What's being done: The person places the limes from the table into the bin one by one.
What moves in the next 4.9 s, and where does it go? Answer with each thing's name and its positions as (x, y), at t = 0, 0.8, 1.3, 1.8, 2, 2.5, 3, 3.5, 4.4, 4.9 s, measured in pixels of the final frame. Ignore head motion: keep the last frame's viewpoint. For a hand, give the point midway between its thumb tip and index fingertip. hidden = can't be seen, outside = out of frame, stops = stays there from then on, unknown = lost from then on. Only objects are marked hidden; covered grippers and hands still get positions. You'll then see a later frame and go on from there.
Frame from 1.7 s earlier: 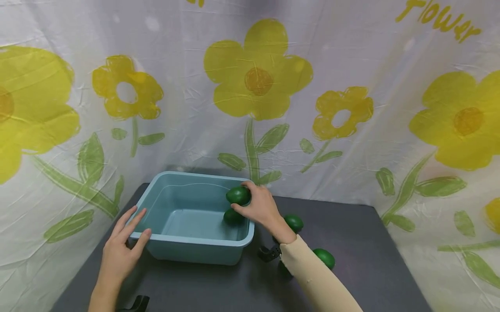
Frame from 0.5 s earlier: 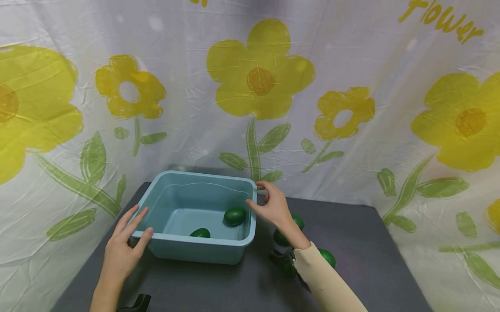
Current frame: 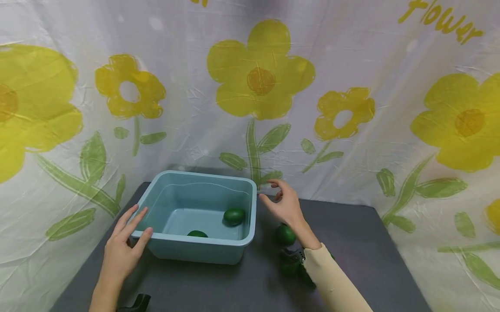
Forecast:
right hand: (260, 188) (286, 186) (293, 192) (294, 206) (291, 213) (290, 222) (291, 219) (291, 220) (290, 221) (294, 217)

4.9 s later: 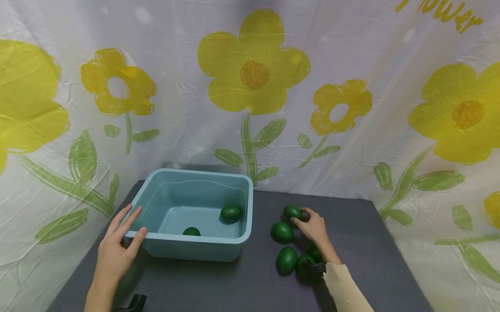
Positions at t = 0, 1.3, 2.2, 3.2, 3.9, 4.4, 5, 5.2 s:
green lime: (294, 214) (295, 188) (288, 182) (260, 183) (248, 186) (236, 188) (230, 190) (228, 191)
right hand: (291, 213) (294, 189) (285, 183) (261, 182) (250, 185) (239, 187) (234, 187) (232, 188)

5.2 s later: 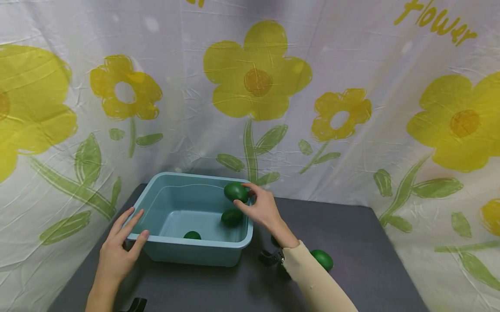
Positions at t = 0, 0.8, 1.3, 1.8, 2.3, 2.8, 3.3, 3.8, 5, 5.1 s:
green lime: (236, 192) (229, 237) stops
green lime: (274, 241) (274, 241) (274, 241) (274, 241) (274, 241) (274, 241) (274, 241) (274, 241) (284, 238) (285, 238)
right hand: (234, 192) (232, 194) (238, 193) (254, 190) (267, 190) (281, 191) (288, 202) (287, 215) (279, 235) (278, 236)

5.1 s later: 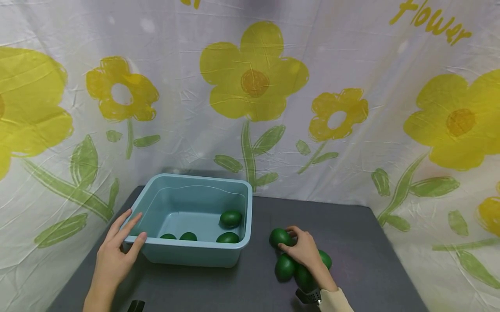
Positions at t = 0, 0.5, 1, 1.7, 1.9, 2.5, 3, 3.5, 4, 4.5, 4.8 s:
green lime: (281, 238) (280, 239) (281, 235) (283, 223) (284, 219) (287, 205) (285, 200) (278, 197) (270, 193) (254, 190) (244, 192)
right hand: (277, 236) (275, 237) (278, 233) (281, 222) (282, 218) (287, 205) (285, 200) (277, 196) (269, 192) (254, 188) (243, 191)

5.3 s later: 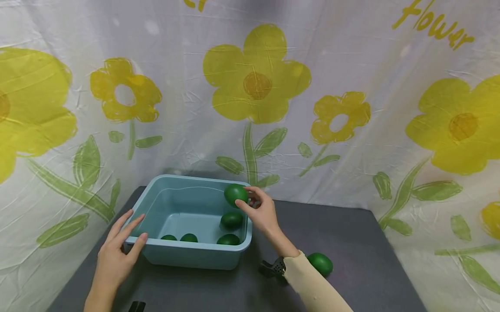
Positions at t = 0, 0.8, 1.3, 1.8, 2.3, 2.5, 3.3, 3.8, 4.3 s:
green lime: (236, 195) (228, 205) (186, 225) stops
right hand: (236, 194) (225, 203) (224, 205) (230, 201) (246, 195) (255, 193) (297, 207) (308, 231) (314, 250)

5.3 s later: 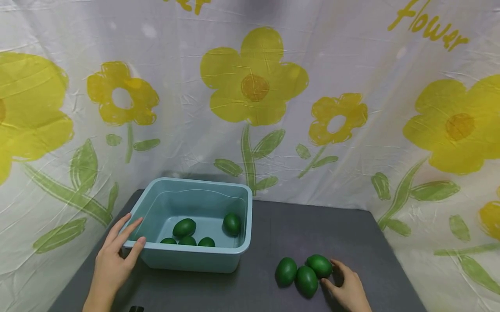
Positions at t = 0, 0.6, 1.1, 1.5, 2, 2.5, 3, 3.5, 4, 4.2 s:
green lime: (319, 266) (320, 266) (322, 264) (325, 260) (329, 252) (332, 243) (330, 231) (321, 224) (310, 219) (306, 217)
right hand: (319, 268) (316, 264) (317, 263) (320, 258) (324, 250) (327, 240) (326, 230) (318, 223) (308, 219) (303, 218)

